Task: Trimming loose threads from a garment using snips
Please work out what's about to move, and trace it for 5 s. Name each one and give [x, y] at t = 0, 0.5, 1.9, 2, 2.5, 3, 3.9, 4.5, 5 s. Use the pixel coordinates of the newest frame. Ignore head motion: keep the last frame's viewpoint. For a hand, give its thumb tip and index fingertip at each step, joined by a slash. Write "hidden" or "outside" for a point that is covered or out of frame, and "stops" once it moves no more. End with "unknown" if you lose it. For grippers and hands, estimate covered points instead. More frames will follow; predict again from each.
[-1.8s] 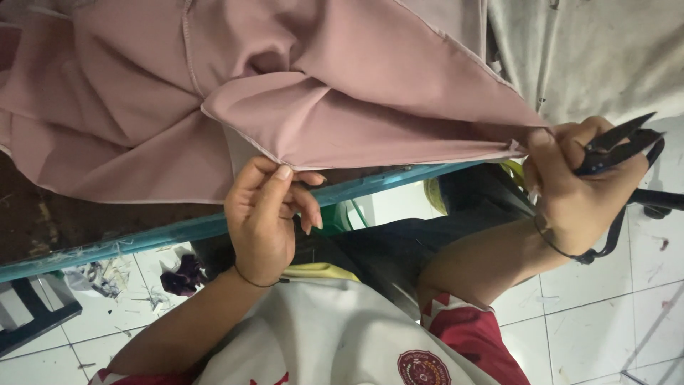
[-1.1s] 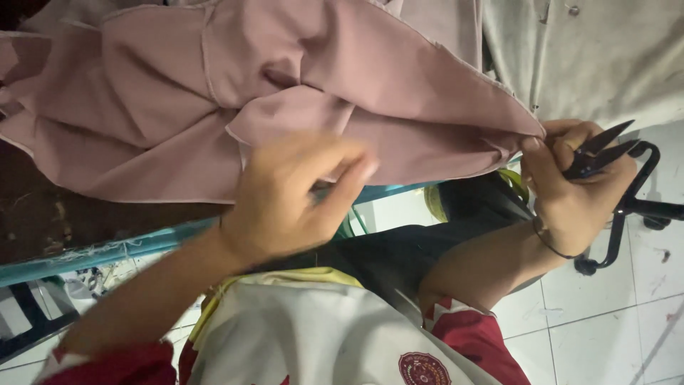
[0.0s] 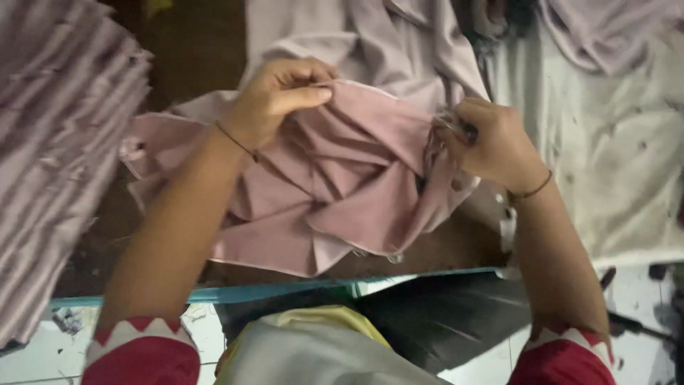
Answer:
dusty pink garment: [321, 187] [295, 174] [294, 178] [294, 179] [298, 187] stops
black thread snips: [460, 128] [395, 99] [366, 106] [364, 107] [353, 110] [346, 111] [359, 101] [399, 111] [372, 112]
left hand: [329, 97]/[331, 98] [305, 92]/[271, 102] [321, 103]/[291, 112] [321, 103]/[292, 112] [323, 108]/[305, 107] [329, 111]/[316, 104] [318, 111]/[325, 89] [326, 114]/[327, 83] [330, 112]/[333, 78]
right hand: [450, 127]/[470, 142] [393, 94]/[384, 85] [369, 110]/[365, 94] [370, 110]/[365, 96] [365, 112]/[356, 101] [351, 114]/[350, 104] [374, 107]/[364, 96] [380, 112]/[380, 87] [364, 117]/[367, 95]

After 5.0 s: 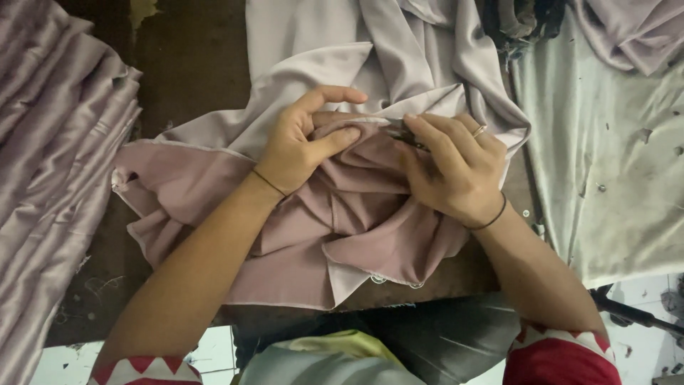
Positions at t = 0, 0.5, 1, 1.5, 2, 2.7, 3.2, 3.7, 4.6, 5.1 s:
black thread snips: [409, 137] [393, 139] [385, 136] [379, 138] [377, 138] [427, 146] [422, 143] [409, 145] [389, 140] [431, 145]
left hand: [360, 133]/[365, 95] [363, 139]/[373, 105] [364, 138]/[374, 102] [363, 141]/[374, 107] [363, 140]/[376, 108] [368, 144]/[370, 106] [364, 135]/[359, 91] [371, 143]/[370, 98] [370, 145]/[373, 103] [372, 149]/[376, 109]
right hand: [399, 141]/[406, 118] [408, 144]/[399, 134] [400, 140]/[393, 133] [399, 145]/[390, 137] [405, 155]/[392, 142] [399, 151]/[414, 127] [408, 147]/[416, 106] [399, 147]/[408, 128] [404, 145]/[397, 140] [410, 150]/[415, 124]

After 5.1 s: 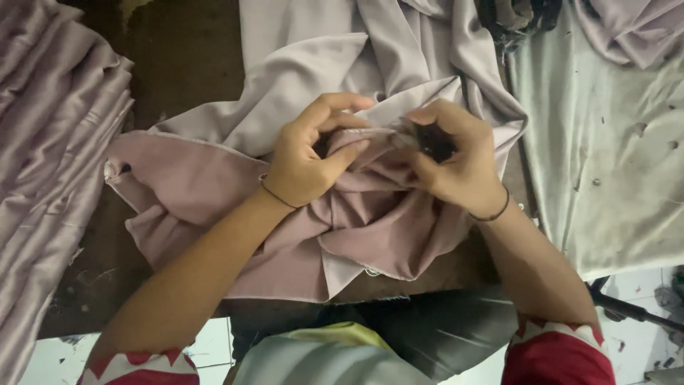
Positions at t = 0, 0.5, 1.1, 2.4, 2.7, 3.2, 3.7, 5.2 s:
dusty pink garment: [323, 211] [347, 198] [336, 196] [340, 221] stops
black thread snips: [425, 139] [542, 101] [520, 90] [418, 153] [416, 152] [427, 147] [442, 146] [420, 137]
left hand: [367, 142]/[371, 102] [369, 124]/[372, 100] [349, 111]/[349, 96] [372, 143]/[385, 125] [374, 143]/[387, 126] [379, 139]/[385, 122] [375, 125]/[388, 116] [382, 140]/[399, 128]
right hand: [405, 143]/[410, 117] [504, 83]/[520, 84] [494, 81]/[507, 70] [393, 155]/[399, 133] [394, 154]/[398, 135] [404, 148]/[411, 131] [415, 149]/[431, 123] [427, 144]/[426, 133]

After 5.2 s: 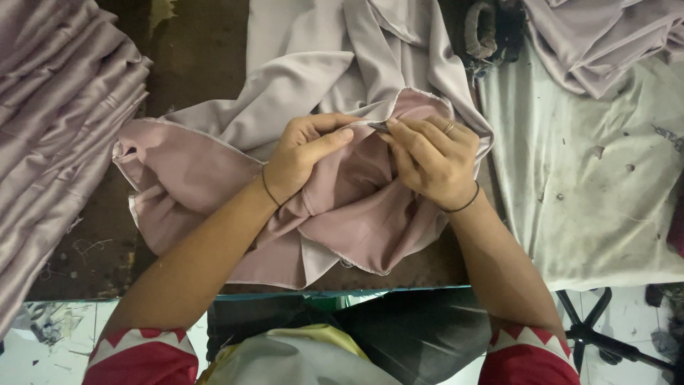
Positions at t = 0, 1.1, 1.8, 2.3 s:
black thread snips: [383, 127] [378, 142] [371, 140] [390, 140]
right hand: [388, 133]/[388, 124] [373, 145]/[375, 130] [380, 145]/[374, 133] [378, 148]/[388, 123]

